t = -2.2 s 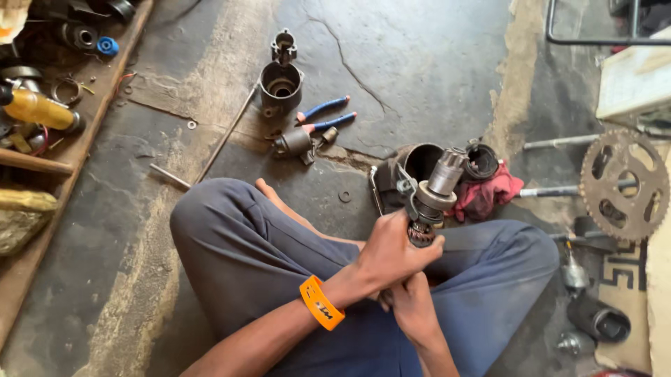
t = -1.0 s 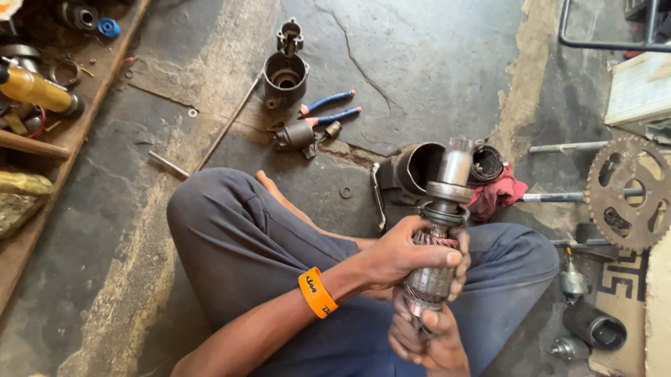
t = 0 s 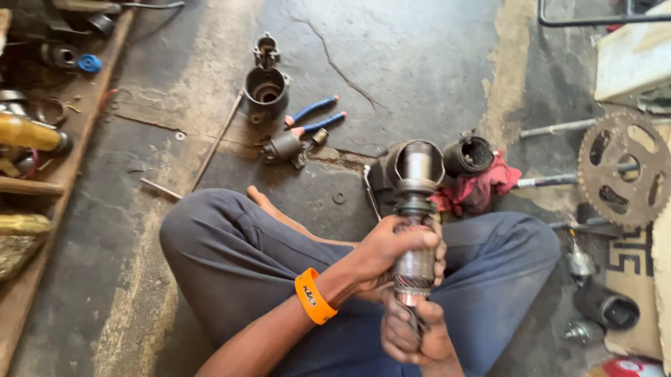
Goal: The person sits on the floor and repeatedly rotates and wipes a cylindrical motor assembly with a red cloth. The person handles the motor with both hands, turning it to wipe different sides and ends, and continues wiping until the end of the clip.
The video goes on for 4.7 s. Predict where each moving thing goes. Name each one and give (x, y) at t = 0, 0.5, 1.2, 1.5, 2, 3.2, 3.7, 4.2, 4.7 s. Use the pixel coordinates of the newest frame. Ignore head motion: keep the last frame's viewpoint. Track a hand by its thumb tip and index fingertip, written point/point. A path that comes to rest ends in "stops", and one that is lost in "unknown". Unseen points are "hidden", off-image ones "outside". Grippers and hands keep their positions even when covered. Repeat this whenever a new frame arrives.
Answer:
starter motor armature with pinion shaft: (415, 230) (378, 211) (350, 203) (355, 203) (364, 201) (392, 212) (380, 215) (366, 211) (372, 210)
small piece of brown sandpaper: (415, 318) (417, 301) (420, 278) (418, 279) (420, 269) (396, 266) (391, 286) (409, 281) (408, 272)
left hand: (430, 238)/(433, 237) (397, 210)/(400, 209) (360, 203)/(371, 196) (372, 205)/(377, 197) (388, 208)/(389, 198) (427, 239)/(418, 224) (408, 238)/(410, 223) (388, 232)/(394, 220) (396, 235)/(397, 225)
right hand: (425, 305)/(411, 318) (415, 288)/(400, 288) (424, 287)/(413, 249) (401, 286)/(411, 251) (418, 272)/(417, 255) (385, 267)/(385, 247) (389, 273)/(375, 270) (407, 296)/(402, 261) (425, 270)/(398, 255)

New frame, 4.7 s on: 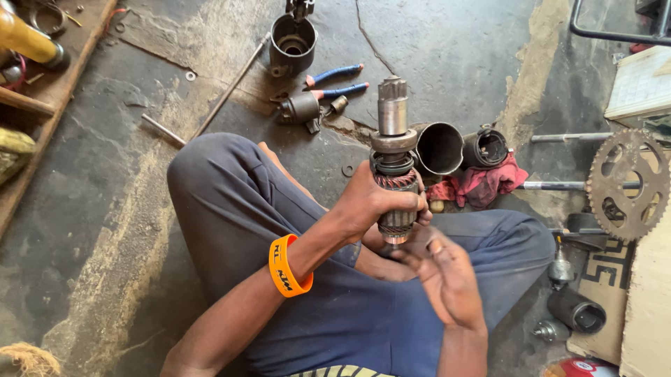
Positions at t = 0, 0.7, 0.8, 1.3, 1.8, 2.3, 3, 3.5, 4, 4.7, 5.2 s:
starter motor armature with pinion shaft: (394, 176) (414, 185) (419, 196) (427, 202) (419, 205) (414, 204) (433, 217) (440, 220) (428, 217) (423, 209) (424, 209)
small piece of brown sandpaper: (417, 243) (392, 265) (393, 272) (395, 274) (397, 275) (393, 273) (406, 293) (402, 294) (409, 296) hidden hidden
left hand: (417, 203)/(418, 194) (433, 212)/(429, 205) (436, 222)/(436, 202) (435, 229)/(424, 218) (437, 226)/(439, 227) (431, 225)/(432, 223) (446, 247)/(446, 245) (451, 253)/(450, 249) (444, 242)/(446, 245) (431, 231)/(420, 221) (443, 230)/(436, 209)
right hand: (436, 242)/(407, 226) (390, 249)/(388, 258) (389, 253)/(386, 256) (380, 254)/(385, 266) (444, 284)/(386, 269) (416, 268)/(382, 261) (424, 287)/(393, 286) (414, 286)/(392, 287) (428, 291)/(403, 295) (376, 253)/(377, 267) (375, 256)/(376, 273)

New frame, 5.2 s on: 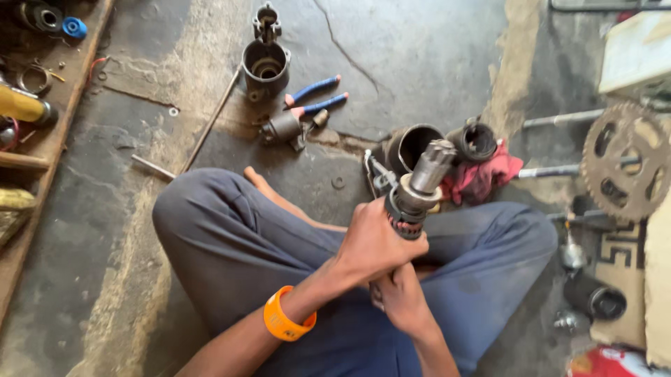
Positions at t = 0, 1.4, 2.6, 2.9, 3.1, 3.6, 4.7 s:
starter motor armature with pinion shaft: (411, 213) (370, 194) (389, 180) (387, 188) (385, 181) (390, 181) (406, 196)
small piece of brown sandpaper: hidden (371, 267) (374, 255) (371, 260) (371, 258) (374, 262) (390, 288)
left hand: (426, 233)/(418, 212) (396, 208)/(390, 203) (413, 202)/(406, 199) (409, 207)/(403, 204) (409, 204)/(401, 201) (418, 205)/(411, 200) (418, 224)/(428, 215)
right hand: (371, 265)/(375, 282) (397, 253)/(370, 246) (368, 243)/(373, 260) (364, 245)/(367, 257) (363, 241)/(371, 262) (365, 244)/(372, 261) (409, 275)/(385, 285)

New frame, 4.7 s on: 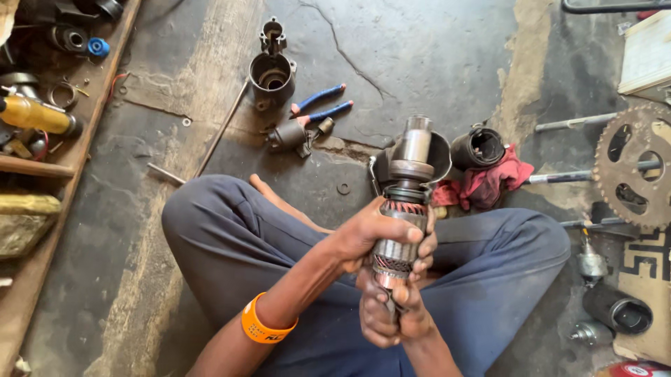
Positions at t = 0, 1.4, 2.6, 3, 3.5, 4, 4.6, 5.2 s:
starter motor armature with pinion shaft: (404, 209) (358, 190) (355, 190) (390, 204) (399, 213) (404, 220) (396, 211) (401, 208)
small piece of brown sandpaper: (391, 302) (382, 266) (370, 257) (387, 273) (392, 289) (387, 295) (392, 297) (398, 299)
left hand: (411, 238)/(424, 229) (380, 204)/(382, 197) (380, 199)/(381, 198) (407, 222)/(406, 222) (411, 238)/(414, 233) (420, 253)/(420, 247) (411, 231)/(401, 223) (421, 227)/(409, 217)
right hand: (410, 289)/(387, 298) (402, 240)/(365, 246) (385, 248)/(364, 244) (398, 265)/(375, 274) (402, 280)/(386, 289) (388, 286)/(377, 296) (371, 267)/(368, 275) (371, 261)/(374, 271)

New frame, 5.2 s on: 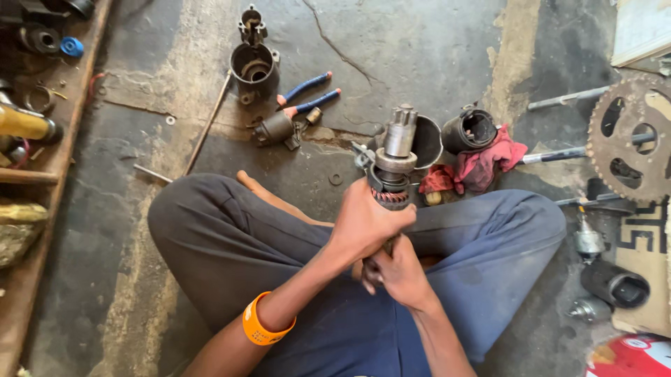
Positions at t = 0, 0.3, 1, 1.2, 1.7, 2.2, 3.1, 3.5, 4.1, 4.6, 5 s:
starter motor armature with pinion shaft: (392, 191) (401, 196) (404, 201) (412, 230) (411, 216) (364, 190) (361, 186) (368, 188) (359, 182) (371, 182) (371, 176)
small piece of brown sandpaper: (390, 283) (393, 284) (388, 306) (387, 312) (392, 307) (413, 271) (428, 255) (427, 261) (378, 245) (370, 255) (381, 243)
left hand: (412, 209)/(399, 200) (409, 238)/(419, 218) (427, 226)/(416, 198) (408, 284)/(430, 260) (419, 257)/(431, 244) (380, 204)/(392, 194) (379, 192)/(384, 186) (386, 195)/(392, 195) (383, 189)/(381, 187) (392, 199)/(385, 196) (387, 199)/(384, 197)
right hand: (363, 246)/(367, 256) (397, 270)/(380, 276) (375, 256)/(376, 248) (382, 294)/(371, 293) (391, 295)/(380, 297) (441, 279)/(399, 248) (438, 256)/(423, 247) (434, 255)/(429, 245) (385, 242)/(397, 227) (364, 243)/(370, 262) (381, 231)/(371, 241)

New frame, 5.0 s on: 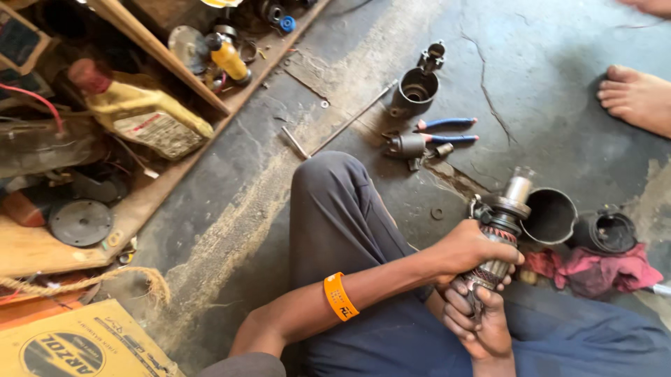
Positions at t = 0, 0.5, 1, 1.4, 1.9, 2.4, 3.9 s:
starter motor armature with pinion shaft: (499, 232) (512, 242) (526, 254) (519, 252) (517, 247) (531, 285) (502, 301)
small piece of brown sandpaper: (475, 298) (481, 313) (489, 326) (470, 312) hidden hidden hidden
yellow bottle with dark ends: (229, 60) (229, 60) (229, 60) (229, 60) (229, 60) (229, 60) (247, 55)
left hand: (517, 258)/(511, 256) (525, 267)/(527, 266) (540, 280)/(538, 274) (534, 280)/(533, 277) (520, 274)/(506, 246) (527, 317)/(497, 271) (271, 100)/(268, 98)
right hand: (480, 288)/(464, 293) (492, 303)/(472, 308) (492, 309)/(478, 315) (475, 308)/(467, 315) (481, 302)/(470, 300) (525, 300)/(500, 268) (513, 280)/(502, 265)

